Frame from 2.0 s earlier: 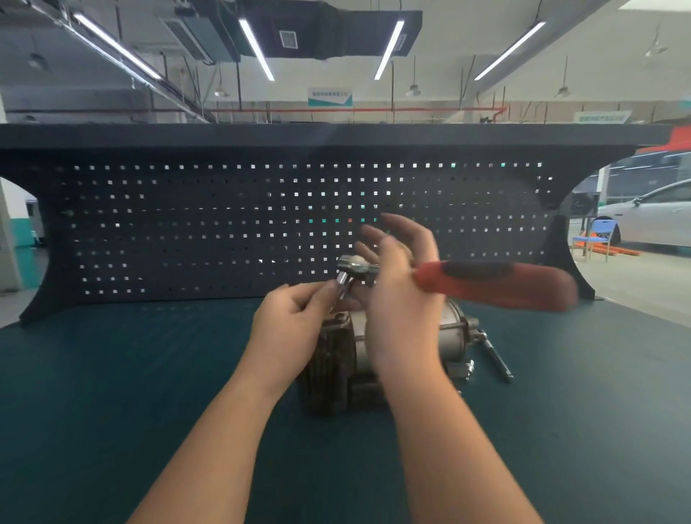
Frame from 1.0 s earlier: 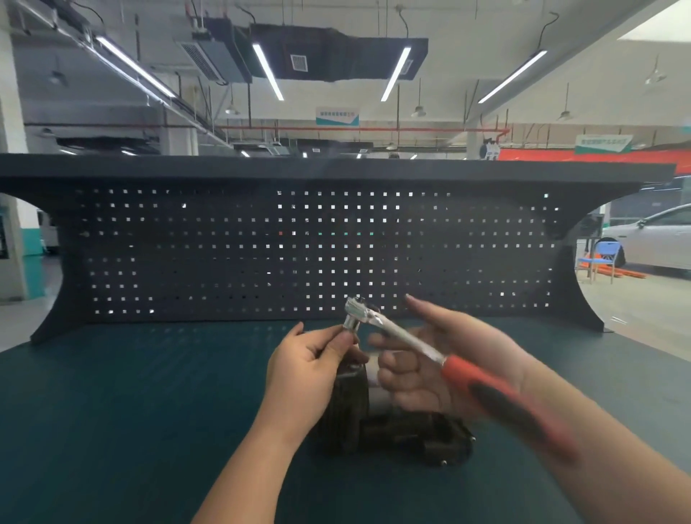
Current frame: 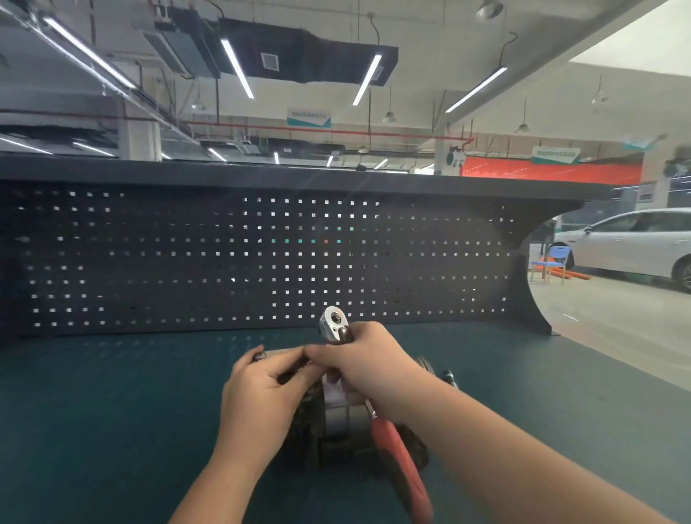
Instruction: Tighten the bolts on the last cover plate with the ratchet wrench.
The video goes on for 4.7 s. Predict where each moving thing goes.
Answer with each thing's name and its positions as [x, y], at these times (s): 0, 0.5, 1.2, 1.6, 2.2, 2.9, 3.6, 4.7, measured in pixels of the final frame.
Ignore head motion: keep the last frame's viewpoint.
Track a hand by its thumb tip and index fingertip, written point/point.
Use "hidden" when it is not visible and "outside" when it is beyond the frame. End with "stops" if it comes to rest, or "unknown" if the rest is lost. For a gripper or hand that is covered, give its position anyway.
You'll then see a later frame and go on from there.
red-handled ratchet wrench: [380, 423] [521, 467] [489, 400] [372, 407] [390, 384] [382, 393] [391, 400] [386, 409]
chrome bit socket: hidden hidden [449, 355] [306, 356] [327, 341] [323, 325] [319, 331] [316, 333]
left hand: [323, 361]/[339, 360] [339, 383]/[338, 374] [336, 362]/[336, 359] [289, 357]/[316, 358] [298, 333]/[323, 343] [329, 339]/[340, 334] [327, 344]/[336, 331] [323, 343]/[331, 344]
right hand: [304, 352]/[323, 358] [463, 426]/[468, 433] [454, 348]/[458, 355] [307, 338]/[312, 357] [333, 320]/[334, 341] [349, 302]/[334, 311] [335, 308]/[332, 320] [327, 318]/[317, 330]

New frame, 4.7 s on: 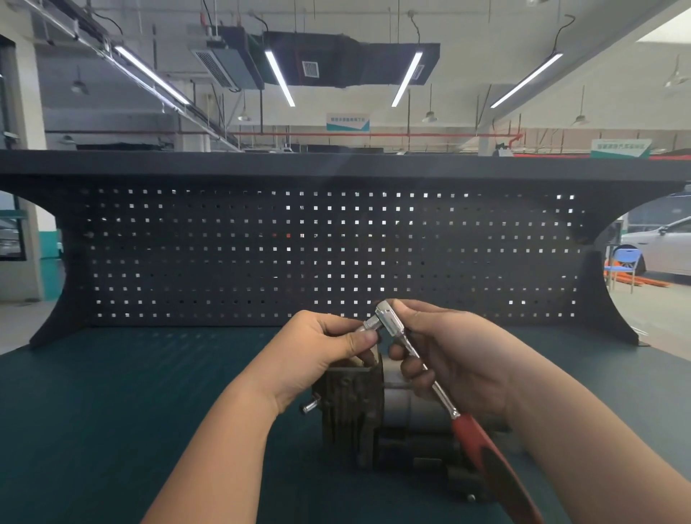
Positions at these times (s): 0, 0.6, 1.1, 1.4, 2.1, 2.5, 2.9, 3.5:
red-handled ratchet wrench: [459, 419] [490, 334] [503, 313] [492, 318] [486, 317] [486, 316] [489, 351] [502, 350]
chrome bit socket: [370, 324] [373, 304] [379, 322] [372, 328] [371, 326] [368, 331] [365, 338] [376, 347]
left hand: [379, 335]/[386, 338] [371, 302]/[390, 331] [343, 324]/[379, 331] [342, 326]/[372, 330] [381, 343]/[376, 331] [370, 353]/[367, 336] [357, 341]/[385, 343] [340, 300]/[371, 358]
right hand: [382, 308]/[371, 321] [390, 268]/[383, 301] [423, 293]/[442, 301] [412, 300]/[436, 308] [410, 296]/[433, 311] [404, 303]/[437, 317] [407, 312]/[425, 335] [420, 315]/[440, 339]

